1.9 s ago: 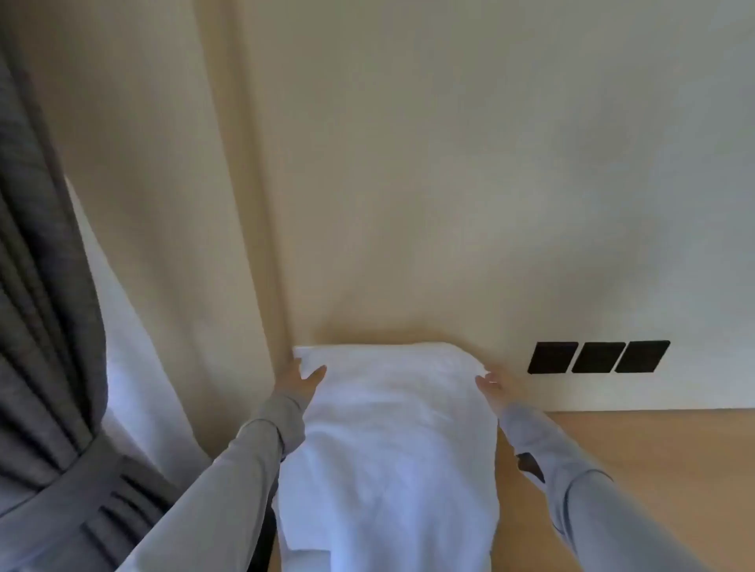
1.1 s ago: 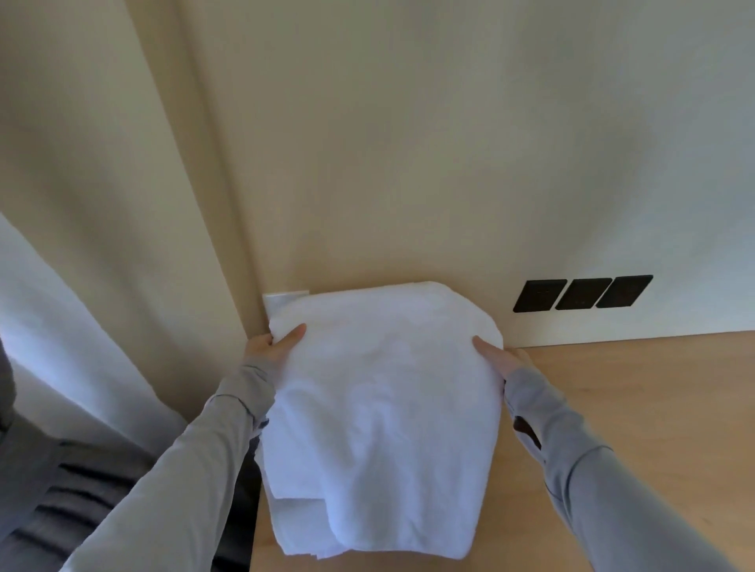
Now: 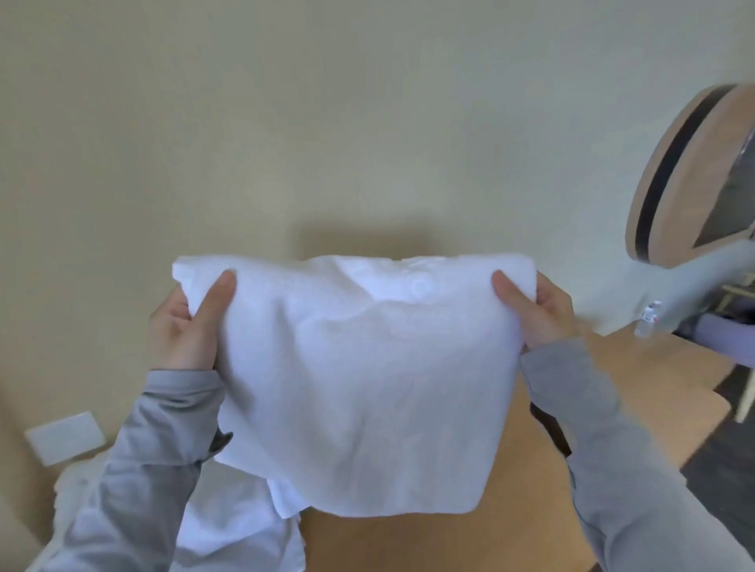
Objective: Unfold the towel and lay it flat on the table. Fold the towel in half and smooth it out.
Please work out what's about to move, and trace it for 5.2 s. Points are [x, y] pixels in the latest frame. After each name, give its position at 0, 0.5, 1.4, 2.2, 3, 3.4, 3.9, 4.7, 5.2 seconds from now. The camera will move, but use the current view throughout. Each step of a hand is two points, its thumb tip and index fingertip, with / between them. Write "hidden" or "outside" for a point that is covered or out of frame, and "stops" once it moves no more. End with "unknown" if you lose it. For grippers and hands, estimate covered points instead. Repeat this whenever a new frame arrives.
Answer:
white hotel towel with embossed logo: [368, 380] [632, 389] [558, 356] [499, 431] [510, 423] [535, 420] [545, 410] [507, 401] [487, 391]
left hand: [227, 270]/[231, 283] [499, 272]/[482, 282] [500, 272]/[482, 277] [476, 457]/[437, 463] [480, 463]/[436, 465] [489, 461]/[445, 457] [495, 462]/[450, 459] [424, 450]/[406, 461] [422, 453]/[410, 455]
right hand: [492, 276]/[489, 283] [748, 295]/[732, 296] [626, 337]/[628, 335] [539, 380]/[535, 375] [543, 369]/[545, 361] [601, 385]/[603, 367] [590, 419]/[569, 405] [407, 415]/[395, 408] [395, 410]/[395, 409]

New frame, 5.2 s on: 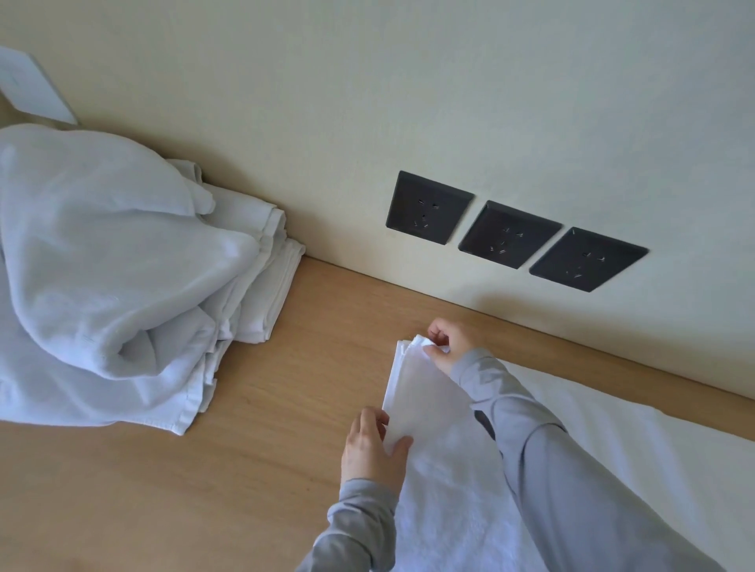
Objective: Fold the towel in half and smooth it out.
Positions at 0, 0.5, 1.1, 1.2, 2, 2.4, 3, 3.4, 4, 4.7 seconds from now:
white hotel towel with embossed logo: [602, 472] [604, 475] [613, 478] [528, 535] [516, 556] [502, 557] [519, 553] outside hidden hidden
left hand: [407, 431]/[388, 419] [400, 433]/[384, 413] [391, 480]/[371, 476] [383, 518]/[361, 514] outside outside outside [302, 510]/[309, 530] unknown
right hand: [430, 344]/[428, 343] [417, 346]/[414, 343] [426, 346]/[426, 344] [430, 341]/[432, 339] [408, 341]/[413, 342] [400, 344]/[405, 341] [413, 335]/[422, 336] [608, 260]/[632, 283] unknown

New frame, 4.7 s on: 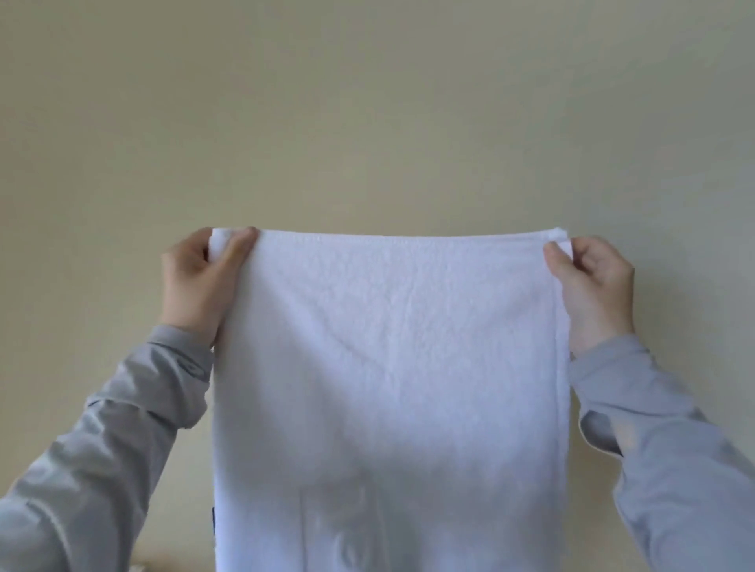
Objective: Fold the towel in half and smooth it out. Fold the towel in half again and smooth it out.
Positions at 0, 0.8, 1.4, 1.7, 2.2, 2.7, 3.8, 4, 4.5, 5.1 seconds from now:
white hotel towel with embossed logo: [395, 472] [607, 488] outside outside outside outside outside outside outside outside
left hand: [249, 230]/[231, 268] [397, 303]/[380, 331] outside outside outside outside outside outside outside outside
right hand: [547, 246]/[556, 259] [646, 212]/[658, 215] [382, 470]/[385, 473] outside outside outside outside outside outside outside

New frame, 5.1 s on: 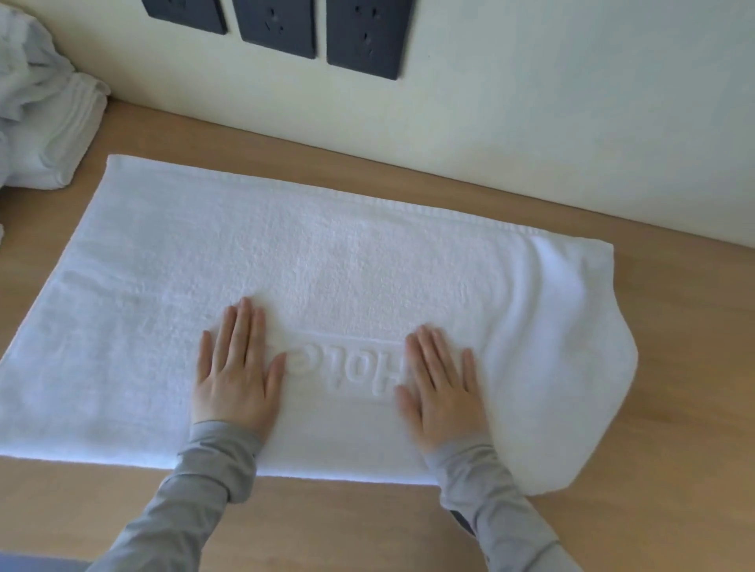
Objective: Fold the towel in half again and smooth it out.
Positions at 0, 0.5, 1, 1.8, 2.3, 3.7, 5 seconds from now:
white hotel towel with embossed logo: [330, 324] [341, 325] [385, 329] [366, 333] [371, 330] [369, 325] [379, 330]
left hand: [277, 352]/[252, 308] [433, 369]/[404, 324] [495, 389]/[481, 343] [501, 389]/[487, 341] [499, 390]/[486, 343] [501, 344]/[467, 314] [497, 349]/[473, 307]
right hand: [404, 385]/[415, 340] [615, 389]/[645, 371] [614, 362]/[611, 348] [627, 448]/[641, 456] [622, 440]/[638, 461] [492, 326]/[474, 296] [562, 446]/[558, 398]

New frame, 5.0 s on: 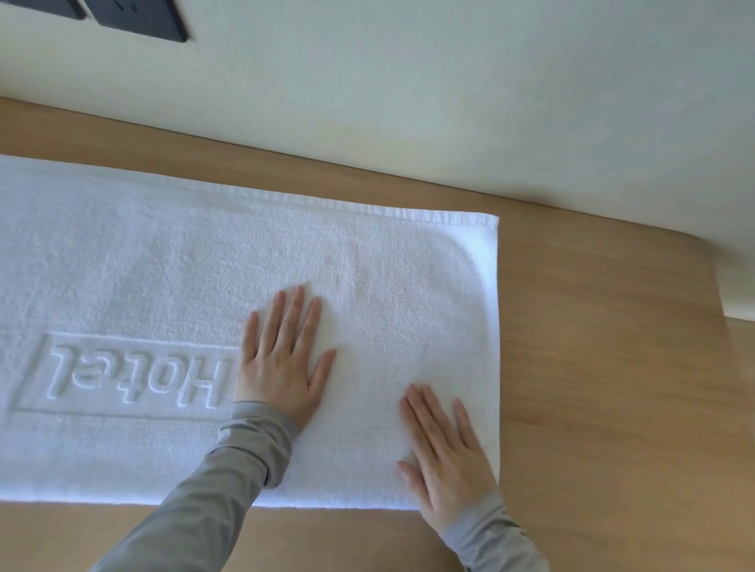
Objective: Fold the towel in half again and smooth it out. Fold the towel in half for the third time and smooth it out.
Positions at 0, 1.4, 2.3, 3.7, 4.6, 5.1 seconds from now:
white hotel towel with embossed logo: [171, 330] [165, 330] [216, 329] [246, 362] outside outside
left hand: [330, 346]/[313, 300] [329, 347]/[313, 302] [287, 470]/[208, 512] [375, 534]/[368, 553] outside outside
right hand: [396, 451]/[405, 397] [390, 370]/[404, 322] [482, 233]/[489, 204] [439, 156]/[413, 121] outside outside

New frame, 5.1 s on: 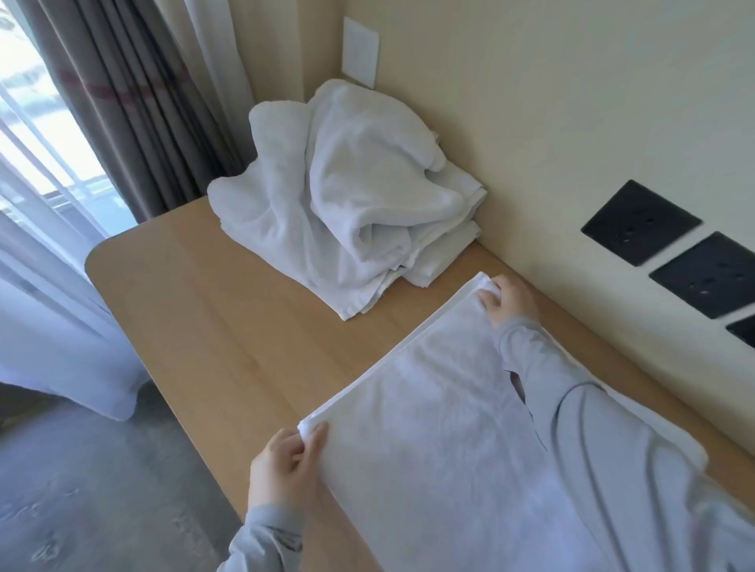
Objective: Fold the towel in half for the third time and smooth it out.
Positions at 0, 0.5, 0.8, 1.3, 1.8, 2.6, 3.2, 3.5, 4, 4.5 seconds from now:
white hotel towel with embossed logo: [478, 442] [483, 426] [469, 408] [477, 410] [483, 414] [480, 437] [486, 467] [493, 479] [480, 475] [615, 533]
left hand: [320, 427]/[298, 475] [380, 391]/[359, 399] [365, 360]/[352, 395] [353, 384]/[346, 392] [395, 402]/[374, 382] [509, 541]/[447, 473] outside/[511, 530] outside/[517, 535] [390, 506]/[383, 529] [476, 450]/[469, 461]
right hand: [488, 293]/[491, 292] [438, 315]/[443, 325] [420, 319]/[445, 318] [419, 299]/[443, 308] [418, 351]/[409, 331] [473, 470]/[455, 422] [560, 532]/[536, 471] [621, 440]/[613, 396] [545, 362]/[565, 354] [747, 486]/outside

